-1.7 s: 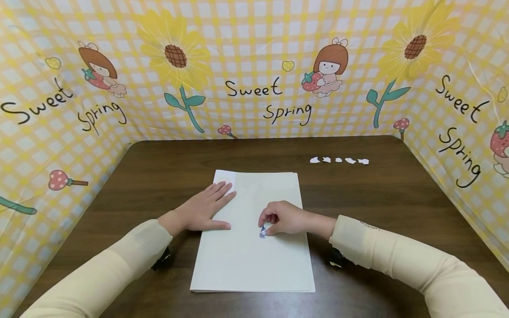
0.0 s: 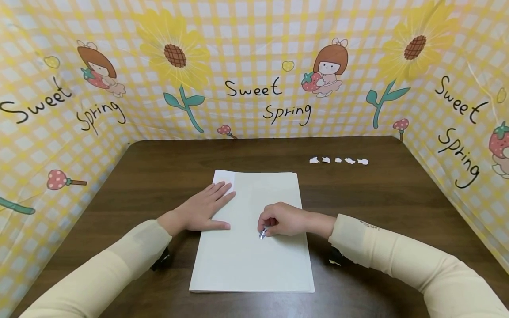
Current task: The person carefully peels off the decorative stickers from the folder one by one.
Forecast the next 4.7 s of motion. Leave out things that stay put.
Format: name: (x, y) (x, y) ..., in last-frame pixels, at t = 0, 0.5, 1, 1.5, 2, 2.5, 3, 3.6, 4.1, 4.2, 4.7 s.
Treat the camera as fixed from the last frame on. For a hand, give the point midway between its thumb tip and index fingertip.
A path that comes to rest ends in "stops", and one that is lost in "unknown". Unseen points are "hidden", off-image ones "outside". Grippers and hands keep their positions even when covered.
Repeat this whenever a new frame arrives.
dark purple cartoon sticker with white back: (262, 233) (263, 234) (263, 235) (262, 233) (264, 233) (264, 232) (270, 223) (283, 201) (302, 181) (308, 175) (334, 163)
right hand: (255, 233) (255, 233) (256, 233) (254, 231) (258, 232) (260, 230) (266, 220) (277, 199) (295, 179) (301, 174) (327, 161)

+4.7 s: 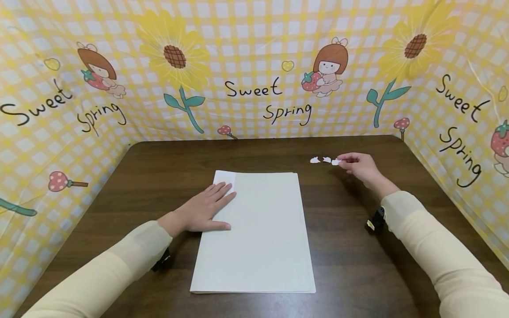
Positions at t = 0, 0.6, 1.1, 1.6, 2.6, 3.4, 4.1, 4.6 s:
dark purple cartoon sticker with white back: (335, 163) (363, 158) (377, 159) stops
right hand: (328, 161) (354, 156) (367, 158) (368, 160) (367, 163) (369, 162) (371, 157) (359, 155)

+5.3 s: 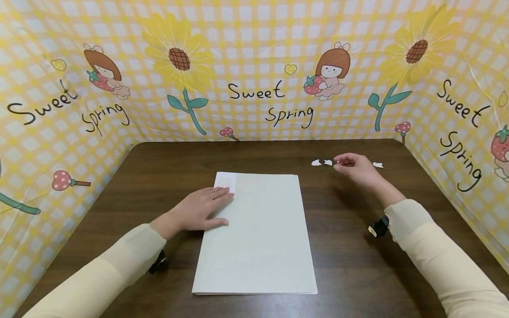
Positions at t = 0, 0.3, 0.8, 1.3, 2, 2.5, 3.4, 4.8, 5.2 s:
cream paper folder: (256, 229) (256, 229) (256, 229) (256, 229) (256, 229) (256, 229) (256, 229) (254, 219) (255, 217)
left hand: (223, 207) (216, 199) (206, 192) (203, 197) (204, 203) (207, 207) (209, 207) (212, 190) (213, 186)
right hand: (324, 163) (306, 172) (282, 192) (262, 212) (251, 231) (251, 233) (251, 233) (252, 213) (248, 195)

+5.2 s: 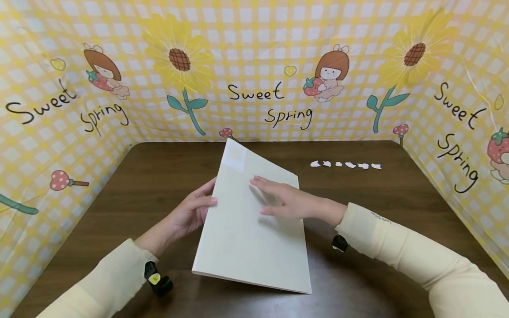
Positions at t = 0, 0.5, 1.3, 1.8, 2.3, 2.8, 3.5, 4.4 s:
cream paper folder: (254, 217) (261, 218) (268, 212) (269, 205) (268, 204) (272, 206) (273, 208) (273, 218)
left hand: (213, 186) (219, 180) (232, 179) (238, 166) (242, 162) (254, 160) (269, 172) (242, 190)
right hand: (247, 195) (239, 181) (239, 170) (244, 157) (247, 148) (260, 144) (279, 152) (290, 170)

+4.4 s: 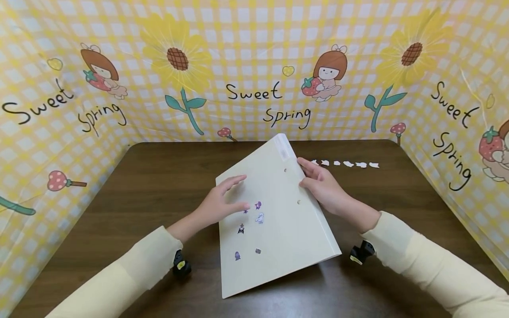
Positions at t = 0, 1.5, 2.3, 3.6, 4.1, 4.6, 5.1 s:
cream paper folder: (272, 217) (266, 220) (261, 216) stops
left hand: (241, 189) (227, 199) (225, 196) unknown
right hand: (289, 170) (292, 191) (289, 195) (288, 197) (288, 196) (276, 197) (257, 210)

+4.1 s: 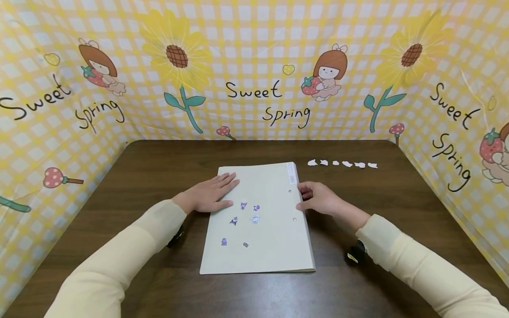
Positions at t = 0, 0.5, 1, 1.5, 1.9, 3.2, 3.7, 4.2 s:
right hand: (287, 195) (274, 197) (255, 209) (250, 216) (247, 218) (244, 221) stops

